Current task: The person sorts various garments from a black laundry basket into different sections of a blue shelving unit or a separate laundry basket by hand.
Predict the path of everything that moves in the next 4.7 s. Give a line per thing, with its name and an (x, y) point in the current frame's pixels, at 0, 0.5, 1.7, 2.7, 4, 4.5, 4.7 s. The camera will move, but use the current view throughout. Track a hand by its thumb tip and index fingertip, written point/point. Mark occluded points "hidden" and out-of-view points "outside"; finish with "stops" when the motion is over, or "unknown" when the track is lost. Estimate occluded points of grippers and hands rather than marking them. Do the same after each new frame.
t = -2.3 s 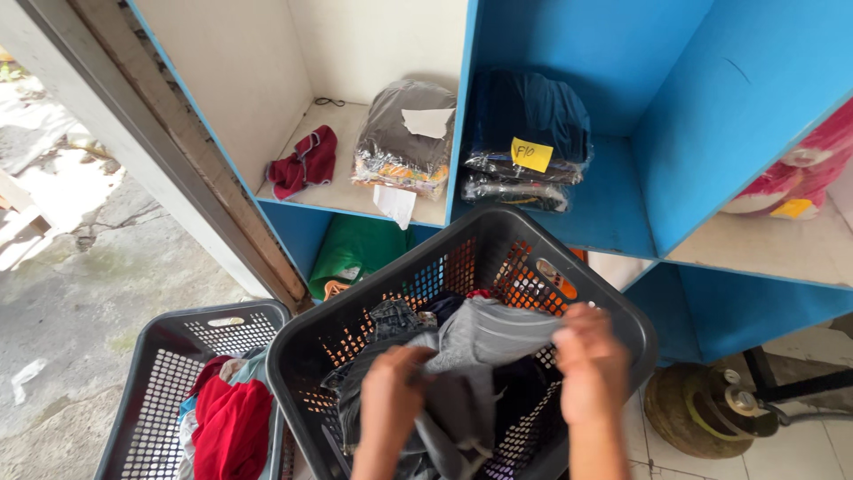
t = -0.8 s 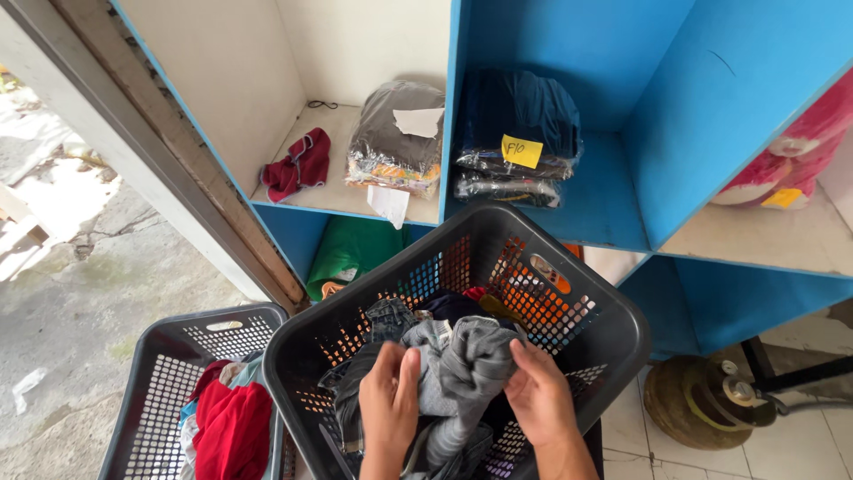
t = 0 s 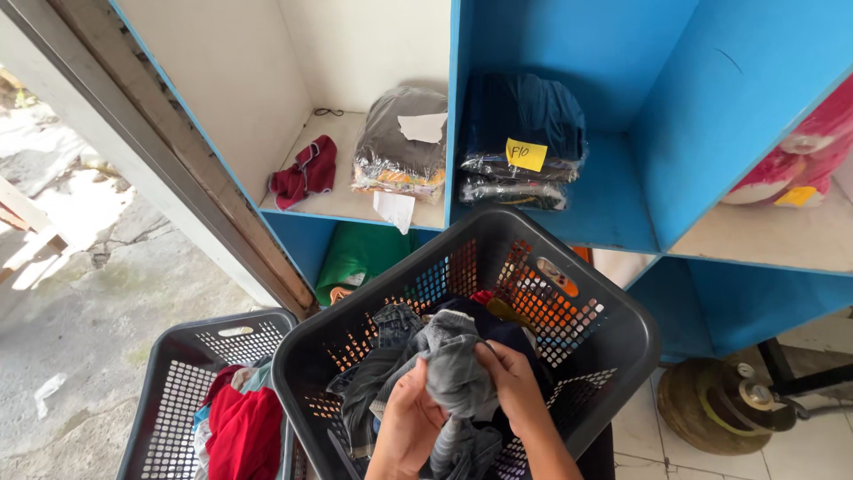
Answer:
gray striped long-sleeve shirt with cream trim: (454, 380) (445, 369) (470, 363) (450, 375) (456, 373) (447, 371) (443, 373)
left hand: (419, 361)/(446, 362) (440, 372)/(448, 364) (476, 379)/(460, 367) (430, 361)/(446, 352) (507, 387)/(495, 381) (459, 359)/(471, 364) (438, 365)/(453, 362)
right hand: (474, 341)/(464, 357) (470, 371)/(471, 360) (508, 365)/(499, 375) (462, 382)/(460, 360) (534, 374)/(544, 367) (493, 391)/(498, 356) (484, 391)/(497, 373)

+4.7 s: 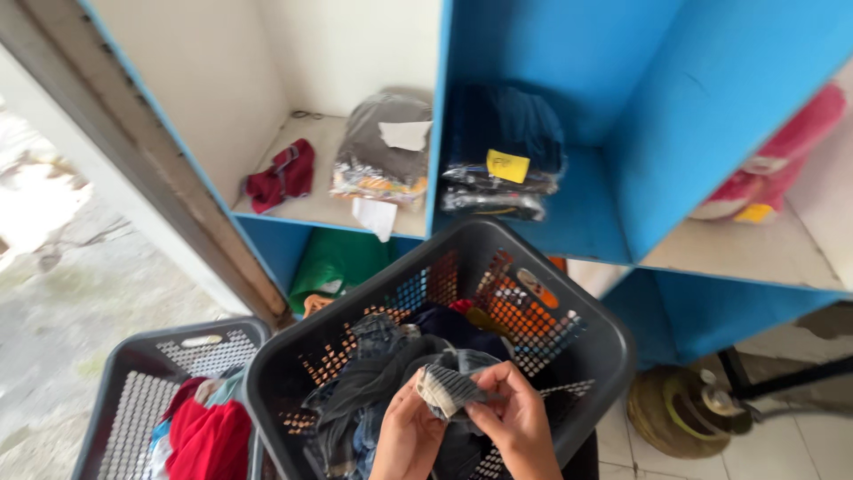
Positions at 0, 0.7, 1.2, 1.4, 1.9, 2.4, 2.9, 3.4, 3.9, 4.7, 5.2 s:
gray striped long-sleeve shirt with cream trim: (426, 384) (494, 350) (444, 403) (443, 387) (461, 193) (435, 403) (466, 410) (449, 364) (423, 372) (411, 400) (421, 360)
left hand: (422, 376)/(437, 373) (423, 411)/(416, 384) (454, 326)/(464, 329) (441, 370)/(432, 317) (355, 150)/(362, 132) (432, 351)/(444, 342) (445, 408)/(451, 393) (405, 327)/(410, 334) (360, 303)/(400, 308) (387, 309)/(414, 316) (413, 359)/(375, 385)
right hand: (468, 402)/(481, 383) (655, 258)/(642, 234) (451, 389)/(462, 328) (472, 330)/(468, 316) (619, 63)/(609, 46) (455, 380)/(454, 311) (475, 317)/(450, 304) (487, 272)/(485, 259) (440, 429)/(432, 405) (437, 374)/(420, 348) (461, 323)/(442, 314)

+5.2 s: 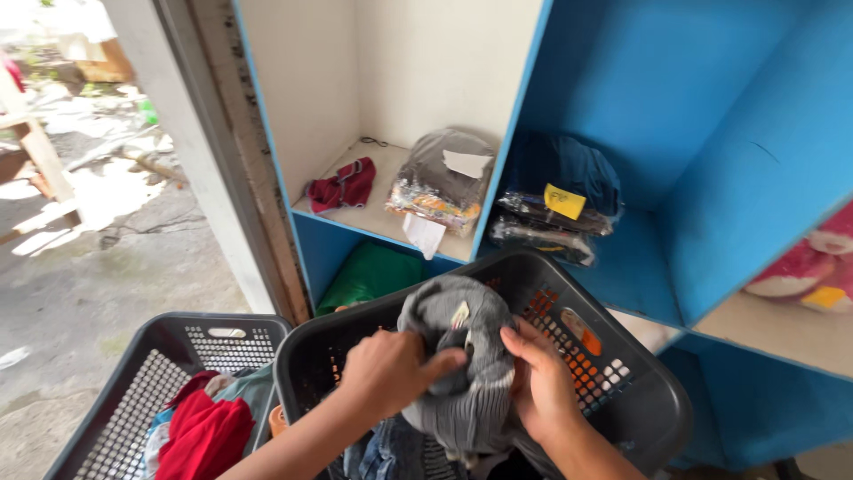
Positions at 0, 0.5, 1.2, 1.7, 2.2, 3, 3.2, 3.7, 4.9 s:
gray striped long-sleeve shirt with cream trim: (460, 360) (463, 372) (473, 384) (460, 376) (446, 387) (470, 422) (453, 424) (458, 420) (513, 387)
left hand: (452, 359)/(410, 378) (440, 338)/(440, 322) (414, 327)/(425, 322) (418, 303)/(429, 316) (449, 340)/(451, 294) (474, 361)/(456, 369) (456, 335)/(449, 368) (455, 322)/(448, 359) (488, 359)/(464, 343)
right hand: (506, 329)/(488, 320) (536, 364)/(532, 368) (530, 322)/(513, 315) (506, 347)/(494, 357) (486, 380)/(494, 347) (496, 354)/(505, 351) (495, 363)/(502, 347) (476, 404)/(481, 398) (579, 313)/(567, 326)

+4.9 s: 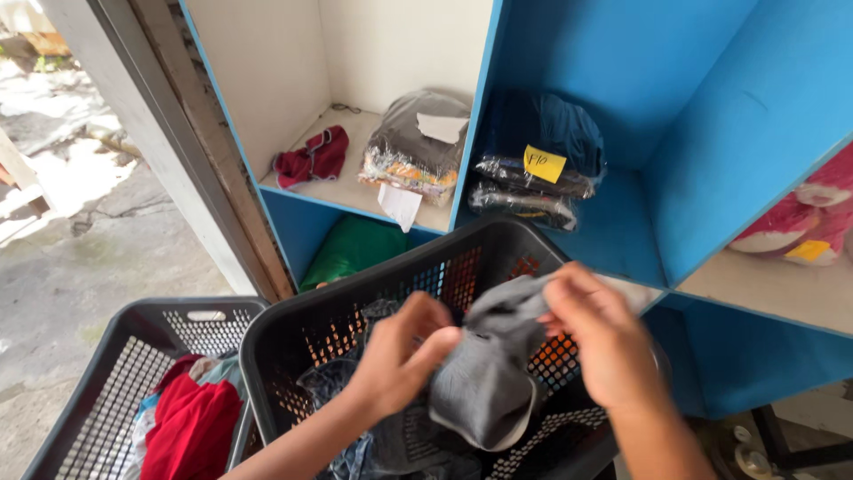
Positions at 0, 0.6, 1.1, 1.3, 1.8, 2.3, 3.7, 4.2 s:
gray striped long-sleeve shirt with cream trim: (490, 367) (469, 412) (471, 385) (464, 389) (469, 401) (455, 405) (447, 399) (434, 393)
left hand: (465, 340)/(441, 323) (451, 341)/(459, 348) (429, 325)/(453, 328) (469, 364)/(466, 349) (447, 352)/(452, 344) (449, 352)/(448, 343) (398, 361)/(416, 372) (400, 375)/(418, 384)
right hand: (558, 288)/(546, 301) (454, 375)/(479, 339) (491, 336)/(488, 323) (502, 356)/(494, 343) (518, 347)/(504, 328) (475, 367)/(480, 345) (496, 381)/(501, 378) (438, 395)/(446, 375)

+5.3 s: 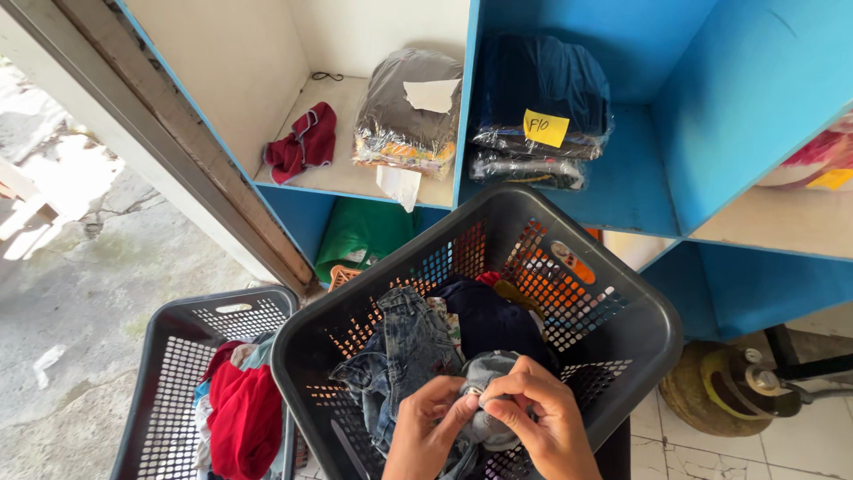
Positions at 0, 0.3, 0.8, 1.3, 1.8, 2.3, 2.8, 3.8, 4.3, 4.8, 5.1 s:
gray striped long-sleeve shirt with cream trim: (488, 400) (466, 400) (479, 391) (526, 382) (446, 395) (439, 411) (458, 392) (463, 400) (452, 392) (499, 408) (460, 403)
left hand: (473, 400)/(475, 393) (411, 382)/(440, 381) (506, 441)/(464, 354) (477, 400)/(459, 388) (444, 374)/(434, 366) (383, 363)/(389, 349) (403, 354)/(383, 328) (381, 379)/(407, 367) (473, 414)/(414, 328) (493, 402)/(470, 404) (427, 365)/(453, 356)
right hand: (486, 408)/(489, 403) (487, 398)/(493, 390) (495, 390)/(487, 375) (739, 290)/(760, 278) (478, 405)/(480, 368) (528, 342)/(538, 316) (485, 380)/(477, 351) (519, 346)/(539, 314) (496, 360)/(501, 368) (500, 346)/(510, 341) (468, 410)/(484, 360)

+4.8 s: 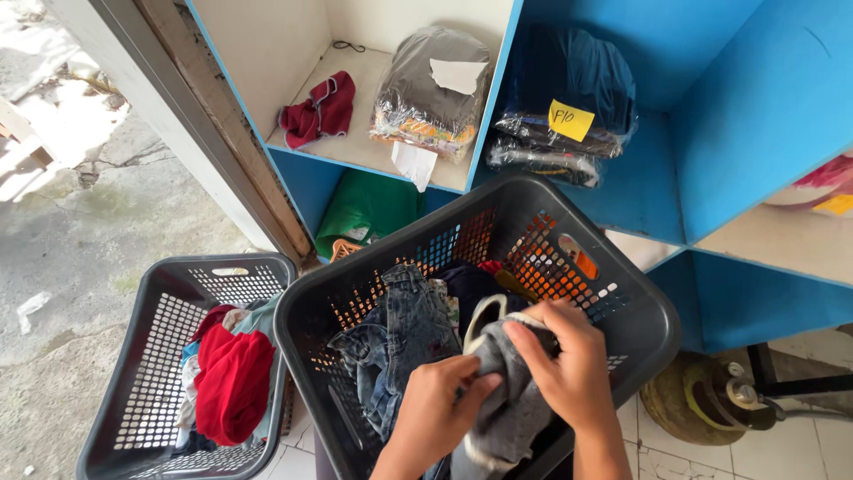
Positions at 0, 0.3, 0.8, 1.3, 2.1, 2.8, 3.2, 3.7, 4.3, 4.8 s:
gray striped long-sleeve shirt with cream trim: (504, 389) (467, 381) (466, 380) (487, 362) (461, 383) (486, 378) (475, 363) (460, 369) (454, 374) (468, 381)
left hand: (496, 384)/(472, 383) (434, 342)/(461, 335) (404, 327)/(406, 335) (505, 412)/(466, 368) (424, 350)/(443, 351) (485, 389)/(448, 361) (437, 361)/(460, 366) (435, 352)/(453, 353) (458, 388)/(447, 345) (439, 391)/(442, 351)
right hand: (512, 329)/(522, 325) (477, 388)/(501, 340) (512, 374)/(495, 356) (541, 356)/(520, 335) (468, 385)/(485, 359) (542, 356)/(523, 351) (526, 330)/(511, 344) (468, 382)/(477, 357) (459, 391)/(478, 366) (502, 388)/(509, 377)

